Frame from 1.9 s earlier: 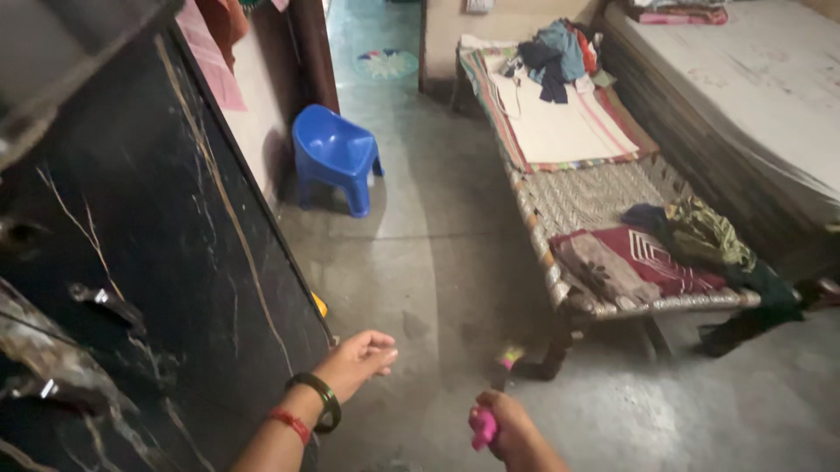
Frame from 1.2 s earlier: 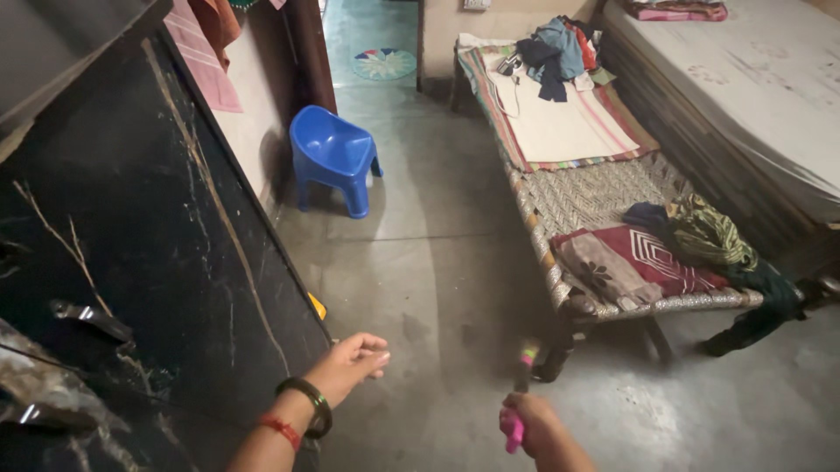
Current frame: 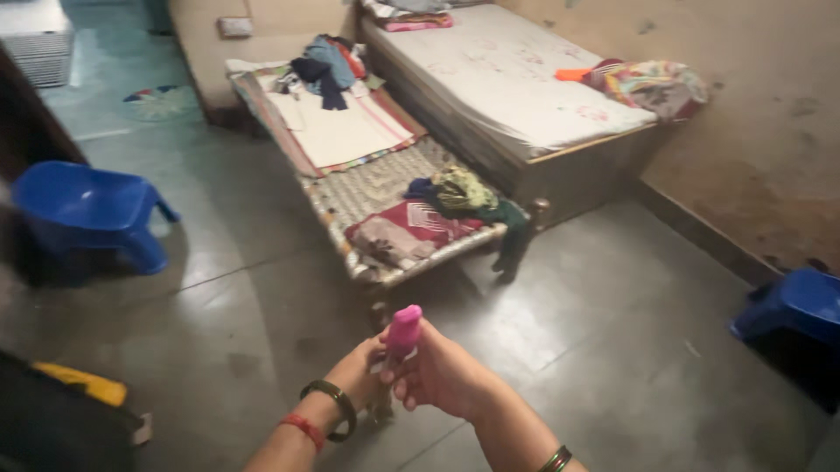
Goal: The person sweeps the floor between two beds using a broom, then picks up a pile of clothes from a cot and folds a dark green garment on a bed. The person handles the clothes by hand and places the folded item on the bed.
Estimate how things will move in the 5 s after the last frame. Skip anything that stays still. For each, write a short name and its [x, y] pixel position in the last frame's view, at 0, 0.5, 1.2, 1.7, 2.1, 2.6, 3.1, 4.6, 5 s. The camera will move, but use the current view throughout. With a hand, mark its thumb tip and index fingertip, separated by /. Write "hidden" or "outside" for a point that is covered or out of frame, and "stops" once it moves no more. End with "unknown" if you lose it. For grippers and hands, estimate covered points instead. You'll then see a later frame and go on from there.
broom with pink-tipped handle: [391, 363] [542, 353] [657, 243] [681, 184] [657, 149] [630, 115] [619, 98] [491, 81] [458, 69]
left hand: [396, 362]/[407, 343] [542, 328]/[531, 323] [618, 213]/[612, 214] [645, 157]/[639, 163] [630, 117]/[624, 124] [611, 89]/[609, 95] [607, 67]/[603, 75] [472, 82]/[469, 85] [435, 82]/[433, 87]
right hand: [416, 312]/[382, 347] [565, 356]/[555, 337] [647, 248]/[645, 233] [674, 188]/[668, 181] [650, 153]/[646, 150] [625, 118]/[622, 117] [619, 103]/[614, 103] [490, 86]/[483, 86] [451, 72]/[452, 75]

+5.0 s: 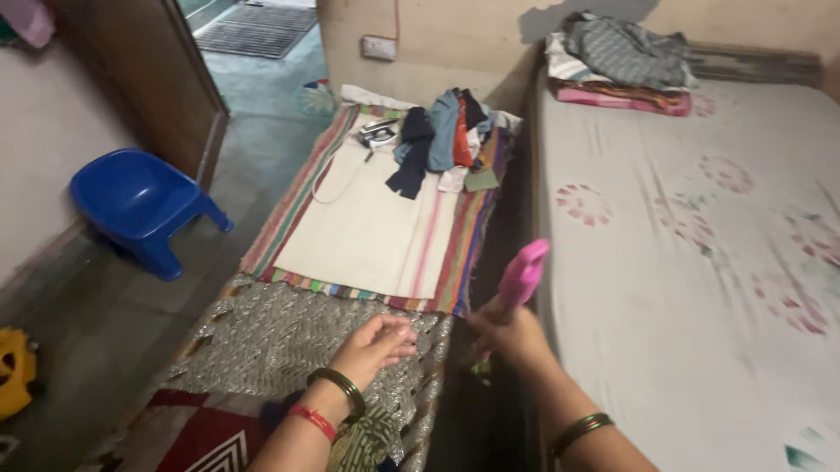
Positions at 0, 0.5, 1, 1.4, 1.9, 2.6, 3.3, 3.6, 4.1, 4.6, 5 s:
broom with pink-tipped handle: [499, 319] [505, 191] [517, 138] [498, 123] [496, 107] [497, 101] [522, 82] [539, 72] [539, 61] [545, 63] [546, 69]
left hand: [401, 327]/[408, 326] [403, 229]/[408, 231] [419, 163]/[421, 169] [396, 135]/[398, 141] [402, 108]/[403, 116] [410, 96]/[411, 106] [444, 90]/[444, 98] [468, 77]/[468, 84] [484, 52]/[482, 61] [492, 47]/[490, 55] [505, 63]/[505, 69]
right hand: [470, 319]/[475, 321] [485, 190]/[493, 195] [503, 135]/[508, 145] [483, 118]/[489, 125] [482, 103]/[488, 108] [485, 95]/[492, 101] [514, 75]/[516, 79] [531, 62]/[534, 66] [529, 58]/[530, 60] [536, 59]/[536, 62] [538, 65]/[542, 70]

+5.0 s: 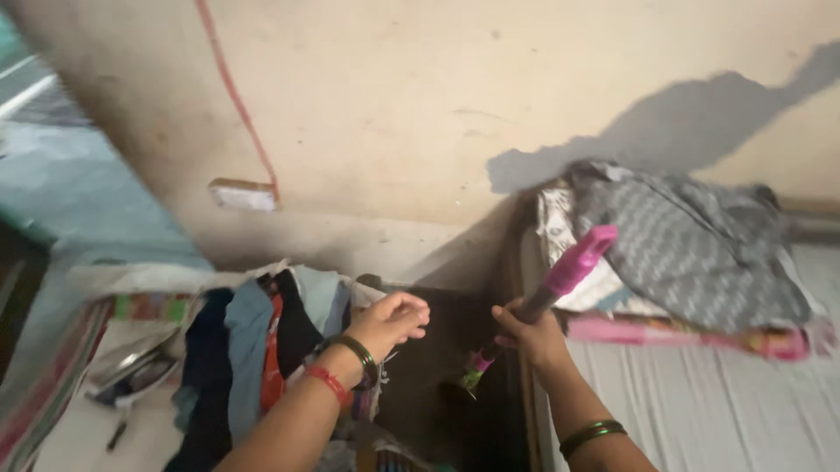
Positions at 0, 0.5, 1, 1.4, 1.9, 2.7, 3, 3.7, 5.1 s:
broom with pink-tipped handle: [518, 321] [534, 442] outside outside hidden outside outside hidden outside
left hand: [420, 312]/[423, 309] [506, 445]/[525, 405] outside unknown
right hand: [499, 314]/[508, 315] [516, 442]/[523, 427] outside outside unknown

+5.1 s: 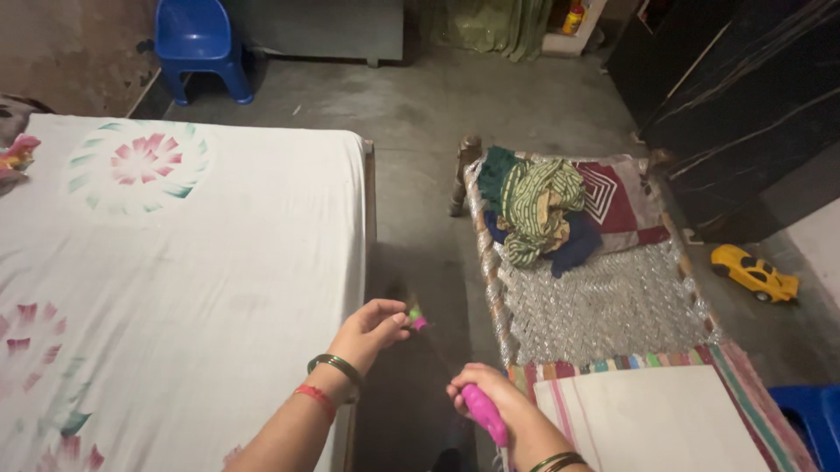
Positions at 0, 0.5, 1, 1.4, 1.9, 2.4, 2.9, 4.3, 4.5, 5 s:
broom with pink-tipped handle: [444, 363] [427, 340] [425, 316] [387, 263] [377, 223] [390, 208] [389, 221] [425, 349] [405, 369] [471, 401]
left hand: [399, 317]/[404, 309] [371, 313]/[376, 305] [353, 288]/[359, 282] [347, 264]/[351, 260] [344, 222]/[347, 220] [339, 223]/[341, 222] [330, 236]/[334, 233] [356, 361]/[363, 352] [374, 364]/[382, 354] [394, 393]/[400, 382]
right hand: [457, 379]/[460, 369] [408, 354]/[410, 358] [404, 319]/[405, 322] [388, 277]/[390, 280] [360, 234]/[360, 236] [388, 209]/[387, 215] [372, 224]/[371, 228] [409, 357]/[409, 361] [406, 383]/[412, 378] [457, 408]/[459, 413]

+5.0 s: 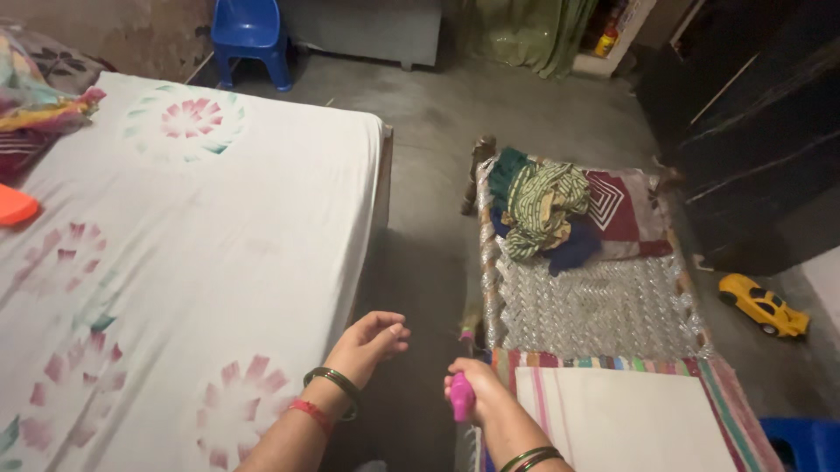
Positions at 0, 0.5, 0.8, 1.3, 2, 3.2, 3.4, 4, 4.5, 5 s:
broom with pink-tipped handle: [466, 361] [441, 427] [473, 448] outside outside outside outside [404, 397] [408, 326] [452, 246]
left hand: [395, 329]/[401, 324] [405, 399]/[411, 386] [402, 429]/[407, 413] [378, 463]/[386, 445] outside outside outside [320, 398]/[328, 385] [376, 305]/[381, 301] [394, 235]/[399, 235]
right hand: [452, 365]/[454, 371] [458, 434]/[457, 441] [476, 458]/[475, 463] outside outside outside outside [383, 408]/[389, 410] [411, 336]/[417, 338] [474, 251]/[468, 240]

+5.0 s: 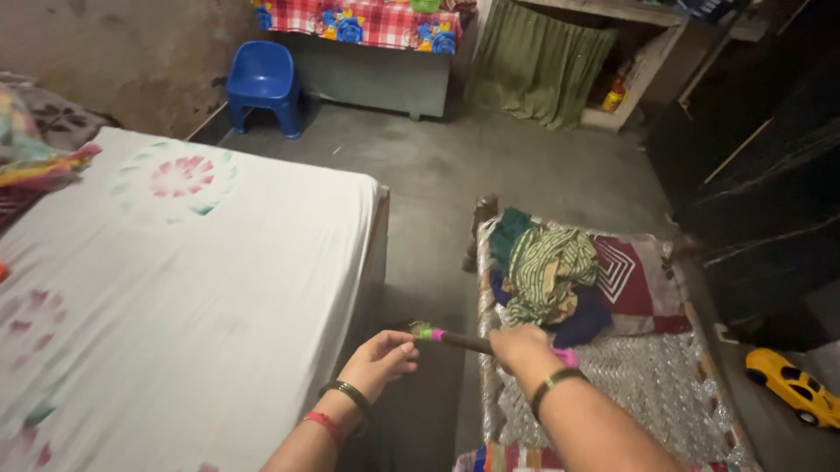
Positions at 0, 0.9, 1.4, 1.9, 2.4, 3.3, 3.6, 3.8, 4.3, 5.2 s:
broom with pink-tipped handle: [479, 345] [417, 221] [373, 220] [342, 239] [353, 245] [361, 257] [380, 272] [402, 279] [346, 312] [362, 393]
left hand: [405, 346]/[412, 342] [373, 185]/[374, 187] [333, 194]/[331, 199] [290, 252]/[285, 259] [324, 280]/[314, 289] [402, 302]/[391, 316] [424, 305]/[413, 320] [431, 309]/[420, 324] [443, 350]/[430, 366] outside
right hand: [507, 353]/[498, 337] [423, 203]/[421, 203] [385, 211]/[370, 211] [346, 227]/[333, 231] [358, 232]/[344, 238] [364, 245]/[355, 251] [377, 262]/[371, 268] [392, 264]/[382, 271] [351, 297]/[344, 303] [381, 364]/[372, 377]

